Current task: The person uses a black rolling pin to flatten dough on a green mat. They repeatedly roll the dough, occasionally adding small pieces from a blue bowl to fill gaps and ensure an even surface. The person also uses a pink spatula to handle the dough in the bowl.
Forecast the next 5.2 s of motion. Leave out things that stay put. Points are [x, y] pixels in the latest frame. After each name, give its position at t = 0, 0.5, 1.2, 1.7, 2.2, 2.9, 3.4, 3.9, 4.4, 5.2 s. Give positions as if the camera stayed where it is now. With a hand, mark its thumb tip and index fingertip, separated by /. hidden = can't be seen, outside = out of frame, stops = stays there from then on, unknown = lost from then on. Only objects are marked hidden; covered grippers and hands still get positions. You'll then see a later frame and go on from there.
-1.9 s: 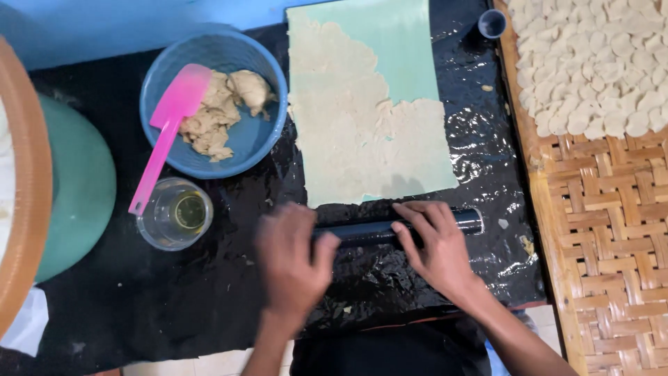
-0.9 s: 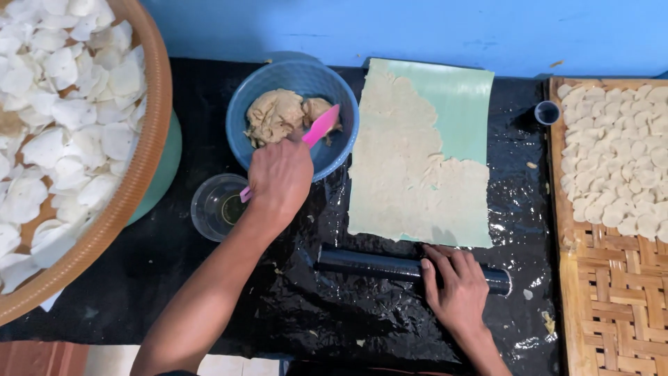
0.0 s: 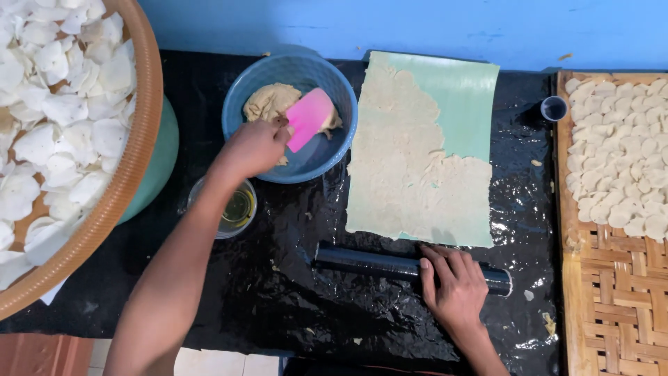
black rolling pin: [412, 268] [412, 268] [412, 268] [412, 268] [412, 268] [412, 269] [417, 271] [428, 190] [428, 186] [430, 177]
pink spatula: [287, 134] [300, 142] [296, 142] [373, 258] [285, 146] [277, 155] stops
small piece of dough: hidden hidden [350, 118] [428, 250] [407, 287] [456, 205] [440, 190] hidden hidden hidden
left hand: [290, 130]/[281, 142] [297, 150]/[293, 157] [302, 134]/[286, 152] [376, 253]/[358, 271] [290, 169]/[276, 159] [391, 280]/[388, 256] [393, 279]/[402, 251] [404, 201]/[418, 174] [426, 156]/[415, 121] [408, 187]/[423, 158]
right hand: [426, 258]/[425, 246] [428, 255]/[428, 245] [432, 256]/[431, 246] [413, 252]/[433, 228] [406, 292]/[412, 270] [463, 217]/[460, 197] [455, 210]/[440, 184] [466, 200]/[476, 176] [476, 156]/[485, 130] [477, 181]/[494, 153]

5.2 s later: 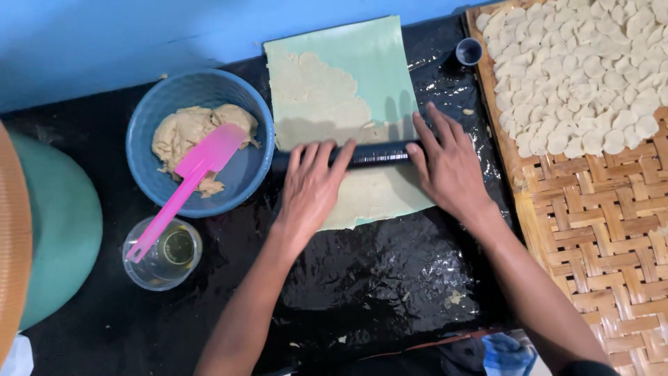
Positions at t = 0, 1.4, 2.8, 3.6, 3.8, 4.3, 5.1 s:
black rolling pin: [367, 155] [370, 146] [379, 206] [385, 216] [385, 201] [383, 162] [371, 212]
left hand: [346, 172]/[350, 139] [357, 125]/[335, 92] [376, 177]/[351, 137] [376, 214]/[354, 174] [377, 177]/[356, 139] [380, 101]/[357, 62] [361, 233]/[358, 195]
right hand: [409, 147]/[419, 112] [400, 117]/[403, 97] [405, 177]/[415, 142] [402, 220]/[420, 181] [400, 186]/[417, 148] [419, 101]/[435, 74] [414, 187]/[419, 163]

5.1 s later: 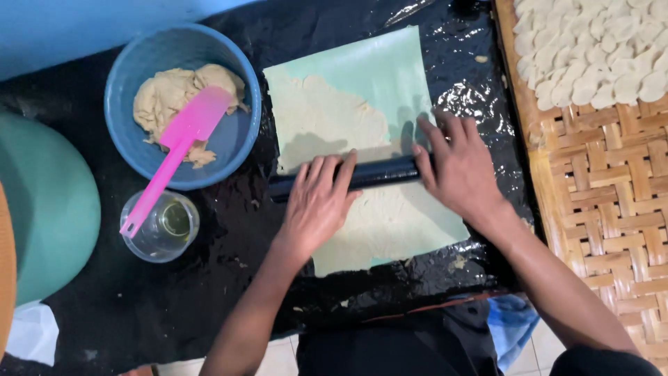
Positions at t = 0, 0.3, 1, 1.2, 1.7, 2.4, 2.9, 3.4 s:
black rolling pin: [371, 174] [372, 194] [378, 203] [377, 185] [371, 136] [370, 127] [369, 105] [333, 164]
left hand: [360, 198]/[355, 157] [374, 227]/[346, 179] [366, 224]/[365, 192] [366, 204]/[359, 166] [363, 98]/[331, 53] [366, 80]/[331, 33] [368, 127]/[361, 89] [347, 190]/[319, 166]
right hand: [417, 147]/[423, 119] [422, 187]/[437, 142] [439, 209]/[444, 174] [426, 187]/[437, 144] [409, 91]/[421, 47] [409, 67]/[430, 24] [398, 23]/[400, 16] [287, 157]/[277, 131]

